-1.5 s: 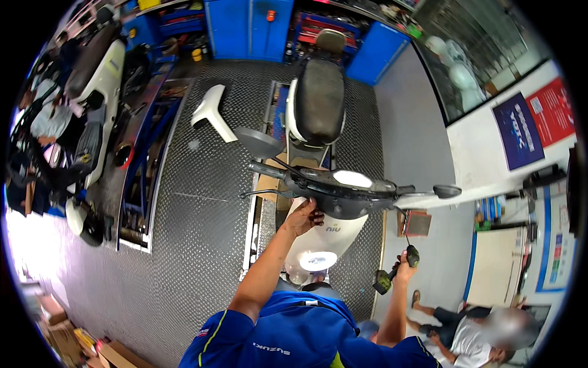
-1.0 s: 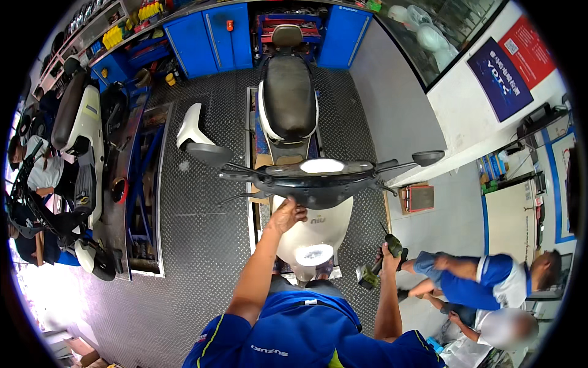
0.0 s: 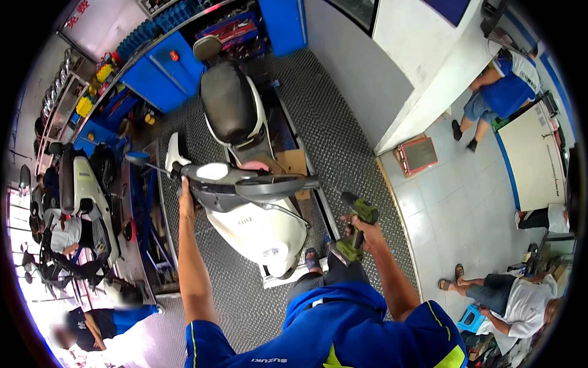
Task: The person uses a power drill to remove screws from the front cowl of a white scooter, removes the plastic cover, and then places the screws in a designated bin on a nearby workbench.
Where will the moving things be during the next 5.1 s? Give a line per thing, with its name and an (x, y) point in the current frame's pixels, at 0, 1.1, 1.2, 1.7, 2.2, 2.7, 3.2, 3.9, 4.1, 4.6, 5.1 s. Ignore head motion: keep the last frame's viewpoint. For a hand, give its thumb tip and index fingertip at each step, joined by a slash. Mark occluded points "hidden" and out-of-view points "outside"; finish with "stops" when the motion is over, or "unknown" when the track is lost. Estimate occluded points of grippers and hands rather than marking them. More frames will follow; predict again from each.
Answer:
green cordless power drill: (363, 213) (320, 207) (317, 209) (313, 215) (312, 218) (313, 218) (313, 216) (324, 217) (331, 221) (336, 256) (348, 271)
left hand: (183, 178)/(198, 192) (256, 201)/(260, 203) (253, 205)/(257, 209) (251, 207)/(255, 206) (244, 211)/(243, 209) (232, 210)/(235, 203) (235, 212)/(238, 209) (240, 227)/(235, 219) (229, 234)/(231, 229) (261, 229)/(271, 231) (303, 139)/(312, 151)
right hand: (353, 218)/(350, 212) (322, 218)/(305, 195) (319, 221)/(303, 198) (314, 228)/(298, 204) (311, 230)/(297, 208) (312, 231)/(298, 207) (313, 228)/(300, 205) (325, 229)/(310, 206) (334, 236)/(318, 211) (342, 267)/(323, 247) (350, 286)/(337, 263)

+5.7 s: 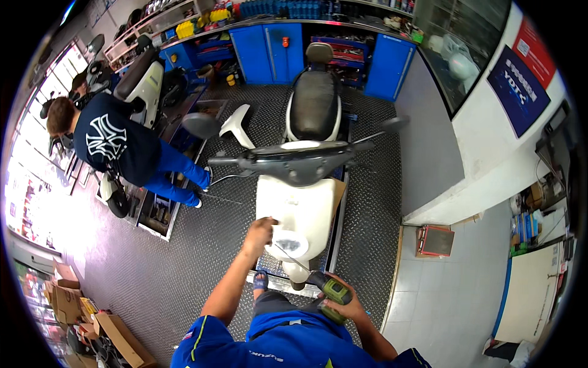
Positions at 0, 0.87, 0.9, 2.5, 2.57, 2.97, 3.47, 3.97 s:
green cordless power drill: (333, 289) (247, 272) (248, 272) (242, 242) stops
left hand: (274, 218)/(279, 224) (219, 154)/(220, 169) (221, 156)/(222, 172) (286, 202)/(287, 209) (286, 202)/(287, 209) (286, 202)/(287, 208) (286, 203)/(287, 209) (286, 196)/(285, 199)
right hand: (324, 301)/(327, 274) (237, 282)/(253, 256) (237, 281)/(254, 256) (233, 250)/(256, 234) (233, 250)/(256, 232) (236, 249)/(258, 233) (234, 246)/(255, 228) (239, 249)/(256, 231)

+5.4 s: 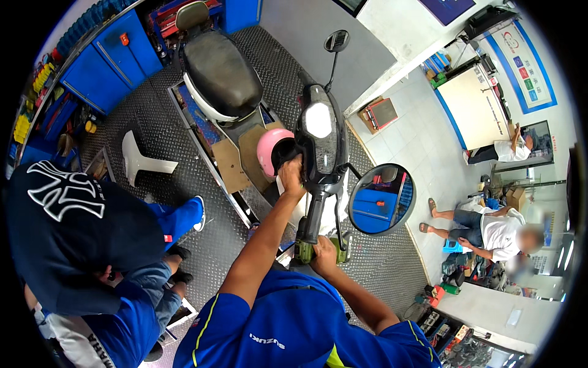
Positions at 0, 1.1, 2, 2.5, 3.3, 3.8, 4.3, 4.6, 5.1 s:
green cordless power drill: (307, 248) (317, 264) (409, 226) (423, 174) (362, 53) (315, 10) outside outside outside
small metal screws: hidden hidden (354, 219) (375, 153) (334, 33) (275, 4) (207, 0) hidden hidden
left hand: (313, 167)/(304, 163) (247, 177)/(250, 182) (348, 206)/(356, 215) (373, 148)/(378, 148) (328, 29)/(332, 28) (269, 2)/(272, 0) outside outside outside
right hand: (311, 252)/(309, 232) (320, 265)/(311, 248) (407, 234)/(410, 211) (422, 179)/(423, 163) (362, 59)/(356, 47) (315, 13)/(310, 9) outside outside outside

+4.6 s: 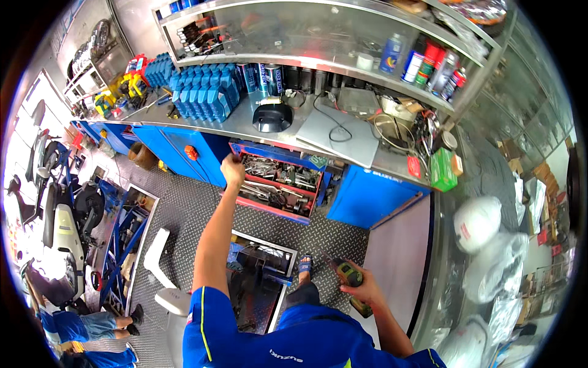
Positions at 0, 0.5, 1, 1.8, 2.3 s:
green cordless power drill: (349, 275) (355, 241) (345, 231) (273, 253) outside
left hand: (236, 163)/(239, 158) (248, 123)/(249, 120) (246, 122)/(249, 117) (276, 329)/(265, 328) outside
right hand: (341, 289)/(346, 263) (347, 252)/(354, 229) (339, 243)/(343, 220) (289, 269)/(266, 232) outside/(188, 367)

